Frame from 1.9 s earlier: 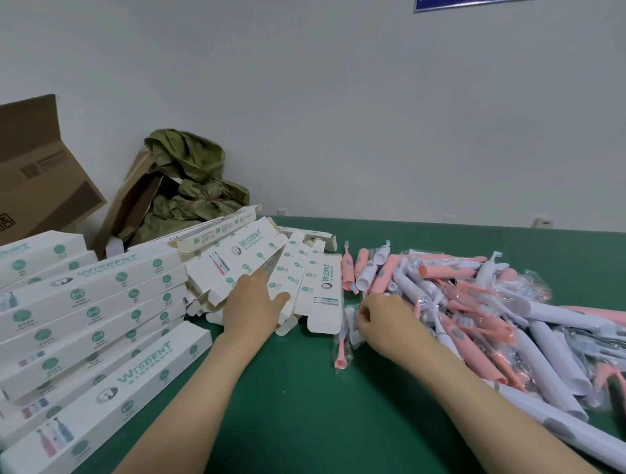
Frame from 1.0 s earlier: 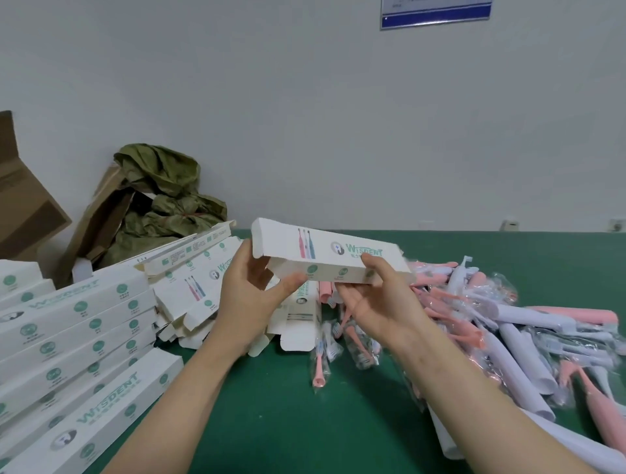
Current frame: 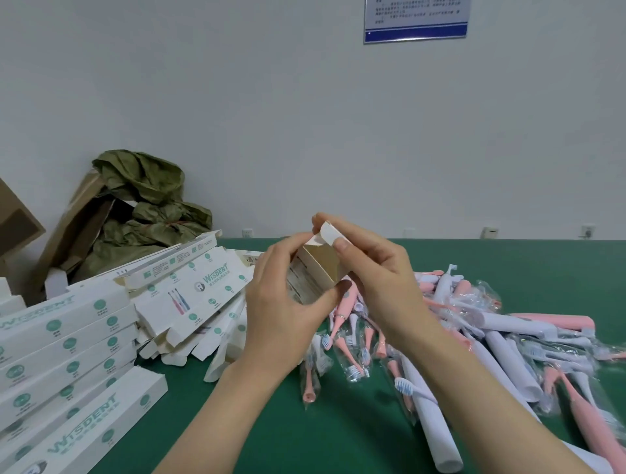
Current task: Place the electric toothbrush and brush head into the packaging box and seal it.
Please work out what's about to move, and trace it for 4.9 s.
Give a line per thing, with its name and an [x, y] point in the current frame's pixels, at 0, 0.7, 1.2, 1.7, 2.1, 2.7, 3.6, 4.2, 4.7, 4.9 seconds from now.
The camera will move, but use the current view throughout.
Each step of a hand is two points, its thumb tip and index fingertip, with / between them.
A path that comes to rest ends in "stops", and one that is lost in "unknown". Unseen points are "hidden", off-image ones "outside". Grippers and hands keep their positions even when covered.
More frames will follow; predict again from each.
white Wisdent toothbrush box: [315, 266] [305, 264] [297, 274] [256, 250] [320, 279] [264, 303] [232, 348] [231, 347] [237, 346] [239, 350]
pink electric toothbrush: [344, 306] [344, 306] [344, 306] [344, 306] [344, 306] [344, 306] [344, 306] [353, 328] [354, 320] [357, 285]
left hand: [348, 280]/[319, 235] [339, 272]/[302, 219] [321, 286]/[289, 232] [247, 250]/[215, 217] [268, 276]/[216, 239] [304, 314]/[321, 274] [306, 303]/[286, 275] [297, 300]/[282, 272] [307, 305]/[289, 280] [309, 308]/[293, 282]
right hand: [331, 243]/[316, 217] [323, 253]/[314, 220] [316, 258]/[315, 218] [351, 240]/[342, 256] [370, 253]/[371, 273] [331, 257]/[321, 266] [367, 277]/[360, 284] [333, 308]/[348, 298] [340, 296]/[351, 299] [365, 267]/[363, 270]

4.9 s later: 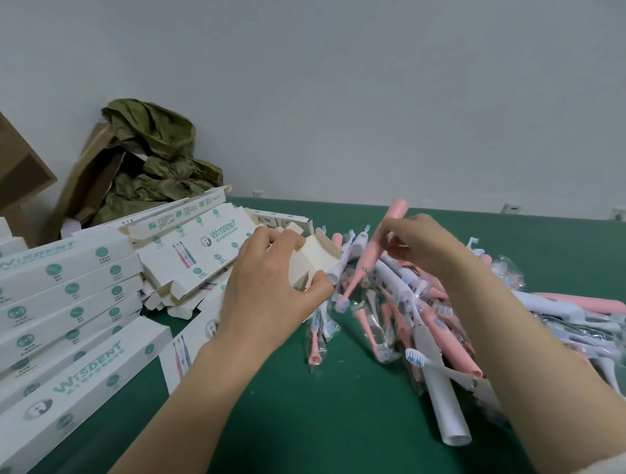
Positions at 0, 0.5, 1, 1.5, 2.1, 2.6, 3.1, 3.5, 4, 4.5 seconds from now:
white Wisdent toothbrush box: [245, 308] [245, 316] [252, 309] [245, 311] [255, 307] [261, 301] [260, 302] [257, 297] [264, 305] [270, 304]
pink electric toothbrush: [373, 250] [382, 192] hidden hidden hidden hidden hidden hidden hidden hidden
pink brush head in clear wrapper: hidden [389, 323] [389, 323] [390, 331] [368, 216] [336, 242] hidden hidden hidden hidden
pink brush head in clear wrapper: hidden hidden hidden hidden [382, 339] [382, 339] [382, 339] [382, 339] [401, 230] [347, 265]
left hand: [322, 270]/[305, 242] [328, 274]/[311, 250] [328, 267]/[306, 237] [319, 270]/[299, 240] [334, 271]/[311, 231] [336, 268]/[301, 217] [339, 272]/[304, 221] [333, 265]/[293, 215] [344, 278]/[312, 223] [351, 283]/[320, 224]
right hand: [382, 232]/[381, 236] [395, 188]/[436, 136] [376, 207]/[376, 217] [381, 329]/[401, 318] [357, 215]/[362, 185] [317, 240]/[317, 219] [315, 252]/[299, 250] [381, 284]/[379, 293] [382, 217]/[376, 212] [341, 250]/[337, 251]

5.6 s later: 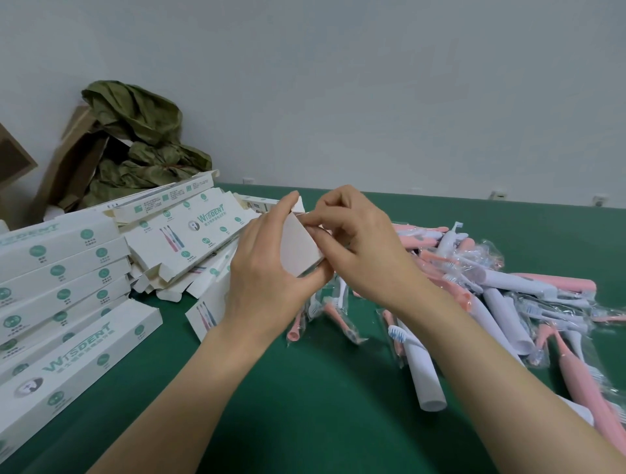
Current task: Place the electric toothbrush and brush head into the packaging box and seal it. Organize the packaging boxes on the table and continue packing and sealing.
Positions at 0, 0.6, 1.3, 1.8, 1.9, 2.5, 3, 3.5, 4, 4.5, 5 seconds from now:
white Wisdent toothbrush box: [256, 279] [268, 260] [272, 259] [271, 256] [269, 256] [221, 240] [55, 346] [39, 353] [192, 322] stops
pile of unsealed white boxes: [181, 235] [181, 235] [181, 235] [181, 235] [181, 235] [181, 235] [181, 235] [181, 235] [181, 235] [199, 228] [201, 226]
left hand: [329, 250]/[293, 193] [337, 242]/[290, 183] [330, 260]/[290, 201] [329, 259]/[308, 203] [328, 256]/[305, 199] [295, 223]/[266, 172] [169, 309]/[133, 274] [141, 306]/[123, 288] [213, 173]/[194, 153] [209, 208]/[183, 189] [208, 218]/[171, 200]
right hand: [306, 225]/[291, 224] [328, 204]/[320, 231] [328, 216]/[304, 192] [338, 212]/[315, 192] [336, 214]/[314, 188] [352, 197]/[339, 187] [311, 281]/[304, 283] [310, 286]/[306, 293] [288, 256]/[286, 244] [237, 266]/[232, 234] [229, 264]/[229, 254]

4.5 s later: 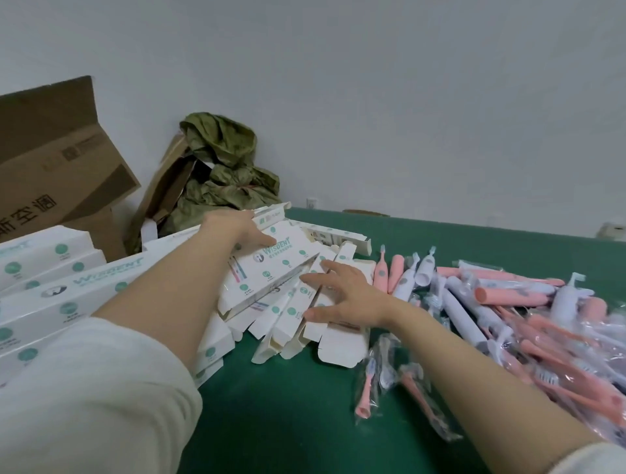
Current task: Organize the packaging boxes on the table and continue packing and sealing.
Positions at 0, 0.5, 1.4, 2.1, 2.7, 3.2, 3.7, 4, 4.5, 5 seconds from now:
white Wisdent toothbrush box: [210, 344] [210, 344] [210, 344] [210, 344] [210, 344] [210, 344] [210, 344] [210, 344] [205, 395] [248, 389]
pile of unsealed white boxes: [266, 266] [268, 262] [305, 269] [315, 267] [320, 271] [341, 270] [349, 278] [342, 294] [323, 282] [323, 282]
bunch of flattened white boxes: [340, 313] [337, 309] [379, 326] [393, 318] [398, 316] [413, 313] [433, 320] [425, 332] [451, 340] [451, 340]
left hand: [277, 241]/[253, 219] [275, 251]/[241, 229] [314, 245]/[293, 225] [327, 198]/[306, 206] [292, 226]/[268, 245] [328, 229]/[314, 243] [302, 219]/[298, 234] [309, 252]/[301, 252] [271, 338]/[265, 330] [301, 407]/[272, 325]
right hand: [301, 311]/[297, 273] [293, 307]/[293, 293] [338, 314]/[338, 318] [362, 318]/[355, 312] [366, 316]/[359, 305] [393, 299]/[385, 288] [420, 280]/[411, 267] [404, 279]/[392, 263] [347, 324]/[329, 311] [299, 334]/[295, 339]

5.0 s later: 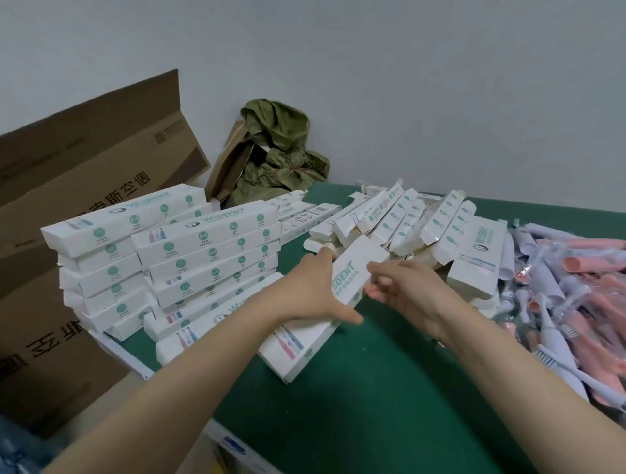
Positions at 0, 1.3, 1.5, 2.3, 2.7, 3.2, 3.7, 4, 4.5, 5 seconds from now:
white Wisdent toothbrush box: [323, 307] [275, 274] stops
white Wisdent toothbrush box: [438, 220] [439, 224] [497, 234] [478, 145] [494, 174] [491, 164] [489, 151] [498, 173] [458, 200] [434, 210]
left hand: [366, 319]/[340, 264] [511, 283]/[484, 262] [527, 249]/[526, 209] [509, 165]/[506, 111] [537, 194]/[508, 146] [504, 163]/[508, 140] [496, 81]/[457, 90] [556, 159]/[517, 113] [529, 148]/[516, 179] [562, 204]/[547, 148]
right hand: [365, 267]/[360, 273] [526, 263]/[522, 283] [539, 217]/[532, 248] [569, 131]/[531, 136] [535, 154]/[521, 124] [500, 167]/[508, 128] [577, 176]/[544, 204] [591, 155]/[616, 152] [563, 157]/[523, 167] [566, 145]/[525, 159]

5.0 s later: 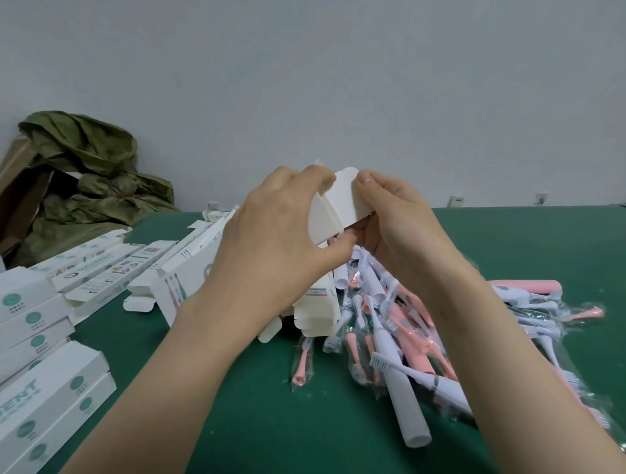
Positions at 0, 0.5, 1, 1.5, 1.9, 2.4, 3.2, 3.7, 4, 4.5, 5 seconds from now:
white Wisdent toothbrush box: [254, 249] [219, 273] [214, 289] [221, 271] [249, 258] [256, 264] [280, 283] [284, 283] [287, 286] [276, 286] [263, 278]
white electric toothbrush: hidden [374, 265] [384, 228] [382, 178] [332, 204] hidden hidden hidden hidden hidden hidden
white brush head in clear wrapper: hidden hidden hidden hidden hidden [367, 277] [344, 201] [329, 203] [328, 206] [306, 223] hidden
left hand: [358, 231]/[337, 178] [299, 229]/[289, 204] [294, 243]/[285, 217] [286, 238]/[278, 208] [320, 231]/[310, 196] [312, 232]/[303, 199] [336, 243]/[321, 207] [341, 245]/[319, 202] [343, 249]/[325, 205] [333, 240]/[312, 198] [316, 243]/[299, 196]
right hand: [352, 174]/[324, 189] [381, 276]/[385, 275] [406, 195]/[411, 207] [464, 144]/[439, 155] [371, 159]/[360, 163] [388, 281]/[371, 277] [345, 198]/[367, 181] [340, 196]/[326, 190] [343, 199]/[349, 189] [341, 223]/[302, 213] [359, 307]/[341, 308]

